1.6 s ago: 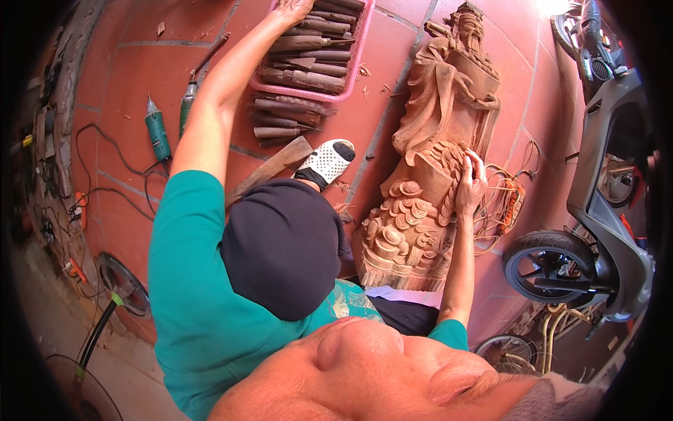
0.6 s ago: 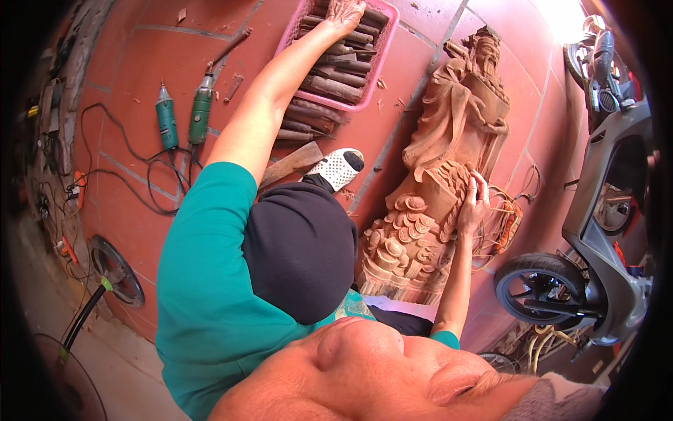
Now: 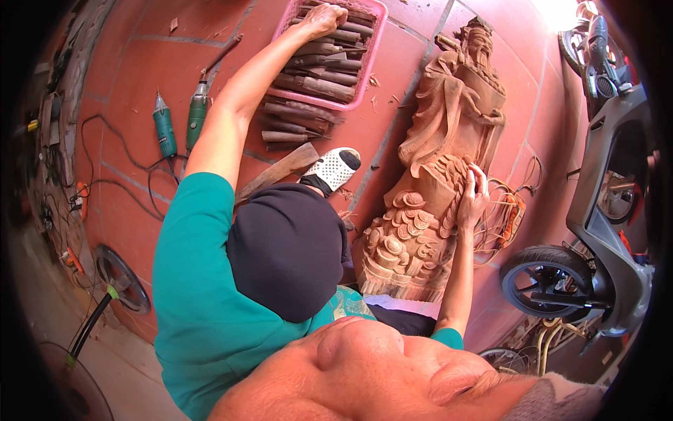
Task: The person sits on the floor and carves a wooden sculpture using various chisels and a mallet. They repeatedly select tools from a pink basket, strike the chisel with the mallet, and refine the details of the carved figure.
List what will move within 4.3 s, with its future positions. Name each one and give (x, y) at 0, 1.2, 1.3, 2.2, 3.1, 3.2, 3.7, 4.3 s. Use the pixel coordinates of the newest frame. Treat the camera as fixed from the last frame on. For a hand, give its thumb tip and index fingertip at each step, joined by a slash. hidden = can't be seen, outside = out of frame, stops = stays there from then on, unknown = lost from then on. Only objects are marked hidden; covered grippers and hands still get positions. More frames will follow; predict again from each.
wide chisel with brown wooden handle: hidden hidden hidden hidden (351, 9) (327, 2) (310, 17) (336, 8)
left hand: (335, 20)/(340, 19) (342, 11)/(344, 8) (330, 7)/(331, 2) (326, 28)/(331, 21) (329, 9)/(328, 7) (323, 9)/(323, 5) (307, 15)/(314, 15) (317, 5)/(319, 2)

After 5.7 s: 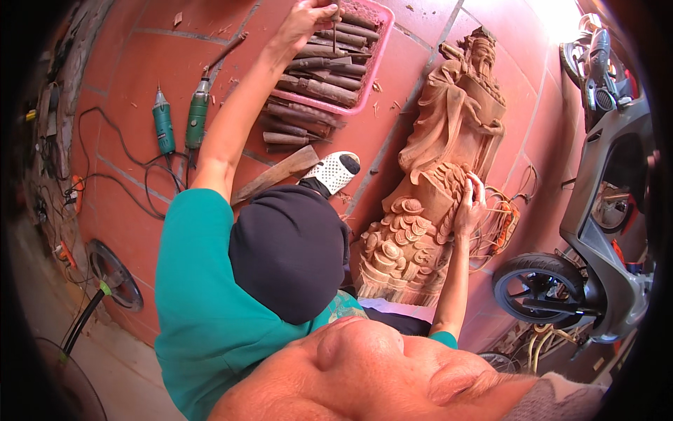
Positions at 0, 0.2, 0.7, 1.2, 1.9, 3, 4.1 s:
narrow chisel with dark wooden handle: (335, 15) (321, 23) (319, 35) (356, 55) (453, 189) stops
long chisel with gray-brown handle: hidden hidden hidden hidden hidden (319, 125) (361, 137)
left hand: (329, 9)/(333, 4) (311, 17)/(323, 16) (314, 33)/(322, 34) (355, 59)/(360, 51) (440, 197)/(449, 181) (303, 126)/(308, 115) (311, 129)/(318, 118)

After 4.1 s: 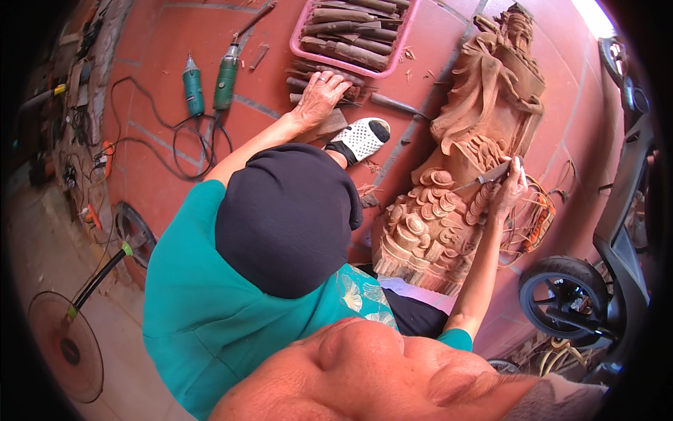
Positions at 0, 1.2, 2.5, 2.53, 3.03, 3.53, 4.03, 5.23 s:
slim chisel with dark handle: hidden hidden hidden hidden (332, 88) (337, 92) (370, 113) (388, 116)
left hand: (342, 94)/(349, 83) (369, 42)/(384, 33) (319, 93)/(321, 88) (319, 96)/(320, 90) (319, 90)/(323, 84) (331, 86)/(338, 91) (366, 121)/(373, 107) (321, 110)/(327, 98)

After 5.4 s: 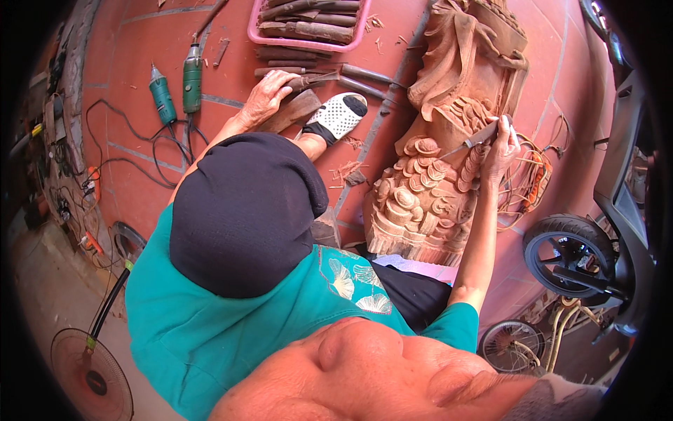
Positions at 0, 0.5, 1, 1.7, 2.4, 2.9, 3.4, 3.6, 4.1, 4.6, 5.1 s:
flat chisel with worn wooden handle: (302, 81) (304, 80) (305, 76) (294, 79) (301, 80) (298, 79) (309, 18) (312, 22) (314, 21) hidden hidden
left hand: (295, 96)/(298, 81) (296, 92)/(300, 79) (301, 80)/(305, 64) (280, 58)/(282, 49) (293, 93)/(292, 78) (293, 89)/(295, 76) (295, 20)/(304, 10) (297, 21)/(305, 13) (295, 20)/(303, 11) (291, 18)/(297, 9) (280, 49)/(280, 44)

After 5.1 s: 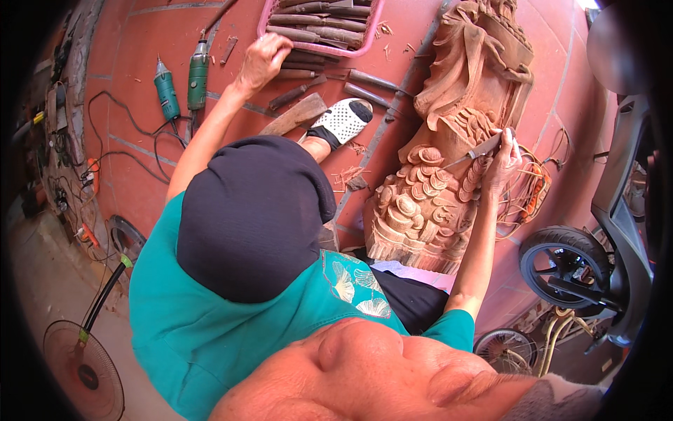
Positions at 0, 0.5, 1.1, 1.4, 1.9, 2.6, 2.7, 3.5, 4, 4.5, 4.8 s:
chisel with short brown handle: (297, 74) (297, 74) (303, 73) (306, 63) (303, 20) (299, 23) (299, 23) hidden hidden hidden hidden
left hand: (287, 51)/(287, 46) (292, 71)/(295, 63) (292, 76)/(296, 67) (291, 67)/(298, 56) (285, 24)/(294, 13) (325, 48)/(329, 58) (326, 55)/(328, 64) (322, 39)/(341, 32) (294, 73)/(297, 67) (287, 68)/(292, 56) (297, 66)/(300, 51)

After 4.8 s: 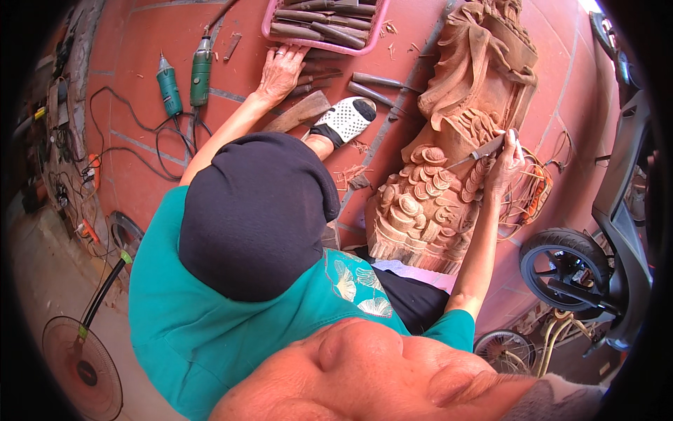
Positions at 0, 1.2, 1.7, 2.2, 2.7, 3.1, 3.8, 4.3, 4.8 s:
flat chisel with thick brown handle: (307, 54) (329, 29) (330, 32) (319, 30) (304, 24) (296, 31) (287, 33) (305, 38) (350, 84)
left hand: (301, 64)/(305, 48) (316, 43)/(329, 37) (319, 35)/(334, 27) (313, 33)/(321, 27) (302, 24)/(310, 23) (301, 26)/(298, 22) (296, 20)/(297, 29) (312, 36)/(309, 23) (351, 83)/(360, 71)

